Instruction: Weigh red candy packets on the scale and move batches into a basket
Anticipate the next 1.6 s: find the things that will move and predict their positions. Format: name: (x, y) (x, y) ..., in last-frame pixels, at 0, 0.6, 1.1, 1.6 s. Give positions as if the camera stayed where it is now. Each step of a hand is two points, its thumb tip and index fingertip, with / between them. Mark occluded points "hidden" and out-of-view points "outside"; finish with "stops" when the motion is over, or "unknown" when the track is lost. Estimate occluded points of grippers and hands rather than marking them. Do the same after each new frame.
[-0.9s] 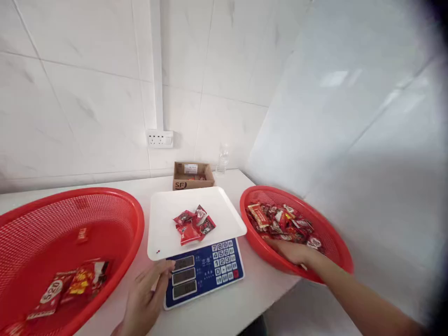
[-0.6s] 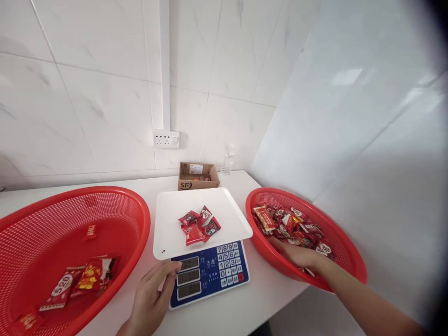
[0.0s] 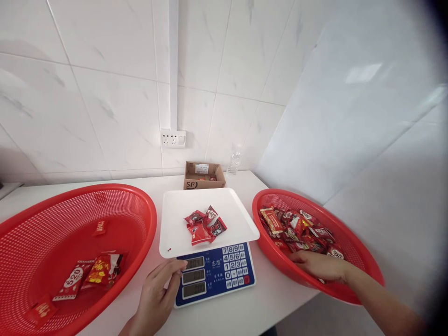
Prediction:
red candy packet with white label: hidden (293, 232) (207, 216) hidden
right hand: (292, 270)/(287, 276) (294, 226)/(288, 223) (212, 208)/(209, 202) (196, 242)/(195, 224)

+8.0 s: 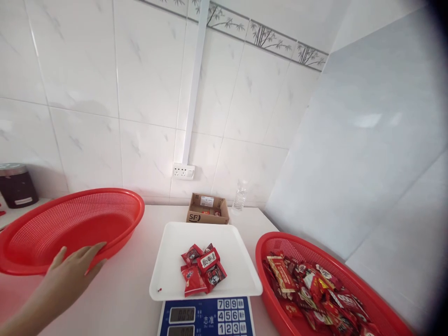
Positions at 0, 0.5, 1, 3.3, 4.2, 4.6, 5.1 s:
red and black candy packet: (215, 275) (215, 275) (215, 275) hidden (223, 263) outside (114, 300)
red plastic basket: hidden (80, 242) (87, 256) stops

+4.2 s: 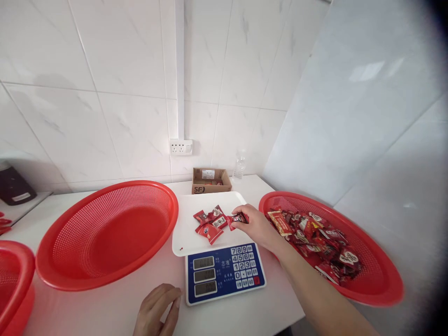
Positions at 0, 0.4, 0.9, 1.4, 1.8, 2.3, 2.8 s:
red candy packet with white label: (220, 222) (220, 222) (220, 222) (220, 222) (219, 223) (217, 229) (157, 215)
red and black candy packet: (237, 219) (201, 283) (154, 255) (154, 255) (154, 255) (154, 255) hidden
bright red candy packet: (210, 232) (210, 232) (210, 232) (206, 245) (155, 224) (157, 235) hidden
left hand: (176, 300)/(183, 301) (206, 282)/(205, 260) (166, 238)/(158, 220) (206, 252)/(207, 234) (157, 228)/(153, 214) (214, 242)/(215, 224) (158, 223)/(161, 212)
right hand: (233, 222)/(232, 215) (212, 282)/(202, 276) (227, 239)/(210, 228) (217, 239)/(210, 242) (224, 222)/(220, 214) (227, 229)/(224, 232) (218, 216)/(211, 209)

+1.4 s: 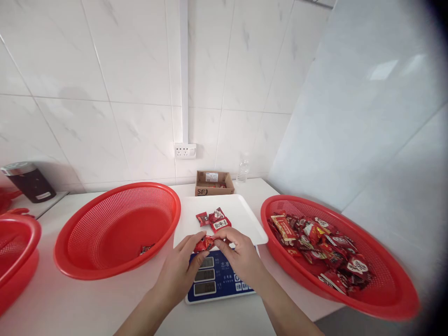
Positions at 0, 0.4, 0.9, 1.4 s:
red candy packet with white label: (221, 224) (220, 225) (217, 231) (160, 215)
bright red candy packet: (204, 244) (158, 223) (160, 233) hidden
left hand: (204, 251)/(207, 234) (159, 226)/(157, 213) (213, 242)/(215, 225) (160, 221)/(164, 212)
right hand: (215, 239)/(209, 242) (225, 223)/(221, 216) (226, 230)/(223, 233) (219, 217)/(212, 210)

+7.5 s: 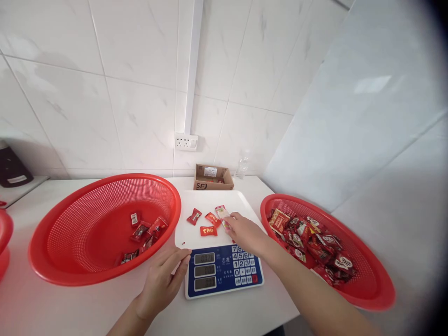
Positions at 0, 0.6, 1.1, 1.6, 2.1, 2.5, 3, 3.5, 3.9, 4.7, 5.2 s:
small dark red candy packet: (194, 217) (192, 217) (202, 223) stops
long pink and white candy packet: (224, 216) (225, 213) (232, 217) hidden hidden hidden (230, 234) stops
right hand: (227, 227)/(223, 222) (191, 228)/(189, 214) (203, 230)/(200, 218) (207, 228)/(206, 214) (209, 229)/(207, 226) (210, 234)/(208, 229) (310, 271)/(308, 264) (307, 279)/(291, 271) (289, 254)/(282, 256) (267, 237)/(262, 240) (287, 219)/(282, 215)

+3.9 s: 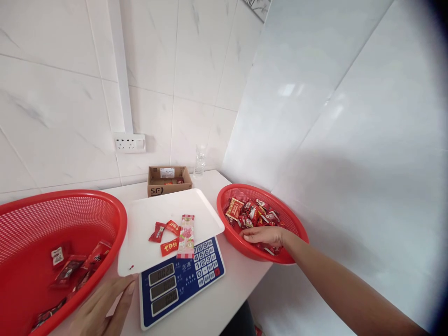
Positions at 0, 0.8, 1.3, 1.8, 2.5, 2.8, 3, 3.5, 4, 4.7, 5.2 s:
small red candy packet: hidden hidden (239, 202) (169, 224) (164, 229) (167, 223) stops
long dark red candy packet: hidden hidden hidden (176, 241) (187, 245) (187, 251) (186, 254) (211, 235) (208, 245) (212, 235) (188, 228)
crimson and white candy packet: hidden hidden hidden hidden hidden (166, 237) (165, 237) (200, 217) (196, 224) (202, 215) (192, 205)
right hand: (242, 240)/(237, 243) (224, 229)/(222, 232) (238, 209)/(234, 206) (175, 229)/(169, 227) (169, 238)/(173, 232) (167, 247)/(178, 241) (170, 244)/(180, 245) (202, 220)/(208, 227) (198, 227)/(204, 234) (205, 218)/(210, 226) (192, 207)/(189, 216)

